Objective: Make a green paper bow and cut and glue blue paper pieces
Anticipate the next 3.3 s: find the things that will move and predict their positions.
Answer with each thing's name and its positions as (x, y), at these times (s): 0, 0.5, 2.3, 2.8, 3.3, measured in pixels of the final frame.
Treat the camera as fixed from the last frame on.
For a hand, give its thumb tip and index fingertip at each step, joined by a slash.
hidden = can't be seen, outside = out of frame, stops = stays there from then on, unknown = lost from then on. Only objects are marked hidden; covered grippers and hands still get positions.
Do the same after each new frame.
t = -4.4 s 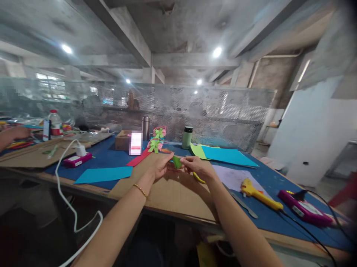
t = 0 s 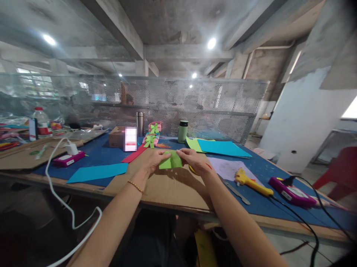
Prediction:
green paper bow cutout: (172, 161) (169, 156) (166, 156) (167, 159) (172, 158)
right hand: (176, 151)/(179, 159) (175, 150)/(180, 160) (174, 151)/(172, 156) (173, 160)/(169, 150) (173, 153)/(173, 156)

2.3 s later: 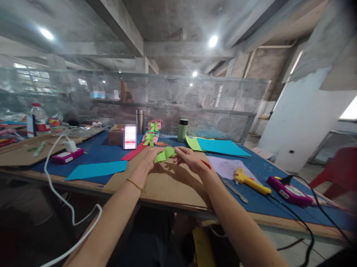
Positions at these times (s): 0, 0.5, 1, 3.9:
right hand: (174, 149)/(172, 154) (172, 158)/(168, 149) (173, 151)/(172, 154) (178, 150)/(182, 153)

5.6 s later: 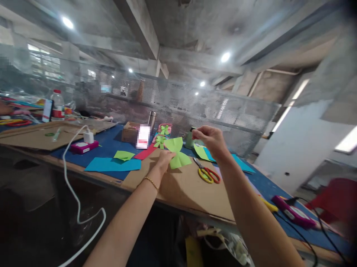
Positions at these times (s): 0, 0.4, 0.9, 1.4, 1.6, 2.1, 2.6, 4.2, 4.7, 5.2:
green paper bow cutout: hidden (184, 157) (188, 164) (188, 162) (186, 164) (185, 165) (186, 166) (189, 169) (187, 168) (187, 164)
right hand: (191, 132)/(191, 137) (200, 159)/(200, 163) (195, 158)/(196, 165) (193, 158)/(193, 162) (192, 162)/(190, 160) (192, 163)/(190, 164) (194, 156)/(193, 159) (200, 167)/(197, 168) (197, 154)/(193, 157) (196, 156)/(193, 154)

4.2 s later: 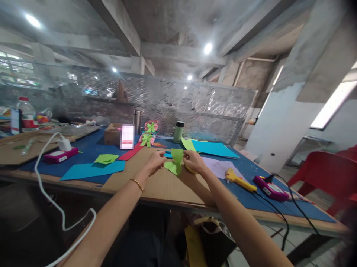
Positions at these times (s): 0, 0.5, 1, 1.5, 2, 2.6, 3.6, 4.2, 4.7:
green paper bow cutout: (175, 162) (172, 161) (171, 159) (166, 158) (170, 162) (173, 160) (174, 159) (170, 152) (173, 154)
left hand: (168, 159)/(167, 153) (169, 154)/(166, 153) (173, 158)/(172, 156) (169, 149)/(171, 151) (172, 157)/(169, 156) (176, 161)/(171, 162) (173, 158)/(168, 161) (167, 152)/(165, 156) (172, 153)/(170, 156)
right hand: (185, 159)/(182, 160) (181, 147)/(178, 150) (180, 149)/(177, 148) (176, 162)/(171, 163) (181, 157)/(175, 154) (178, 157)/(179, 163) (179, 155)/(181, 163) (192, 164)/(192, 166) (178, 157)/(181, 162)

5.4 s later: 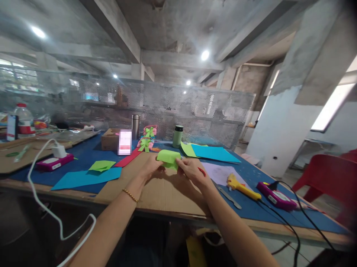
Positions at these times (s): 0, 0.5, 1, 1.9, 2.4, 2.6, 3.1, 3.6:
green paper bow cutout: (168, 159) (175, 158) (173, 159) (163, 156) (159, 152) (156, 152) (150, 150) (151, 146)
scissors with yellow and red handles: (197, 171) (197, 171) (197, 171) (197, 171) (187, 170) (186, 168) (183, 162) (184, 168)
left hand: (169, 162)/(167, 161) (172, 166)/(170, 167) (167, 160)/(165, 160) (168, 155)/(166, 153) (163, 153)/(160, 151) (160, 151)/(157, 148) (152, 148)/(149, 146) (153, 146)/(151, 147)
right hand: (175, 159)/(179, 173) (188, 149)/(181, 152) (183, 159)/(183, 160) (173, 162)/(172, 172) (190, 170)/(193, 170) (190, 169)/(192, 170) (185, 164)/(182, 155) (176, 168)/(180, 166)

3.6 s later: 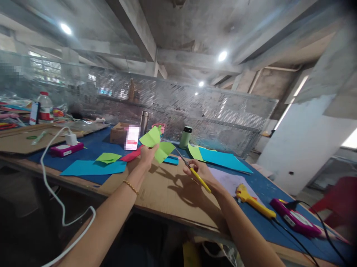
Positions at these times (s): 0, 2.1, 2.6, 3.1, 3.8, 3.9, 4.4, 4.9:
green paper bow cutout: (158, 145) (164, 147) (165, 149) (165, 149) (166, 151) stops
scissors with yellow and red handles: (194, 173) (183, 172) stops
left hand: (160, 145)/(158, 145) (167, 149)/(164, 151) (167, 150)/(164, 152) (169, 150)/(164, 155) stops

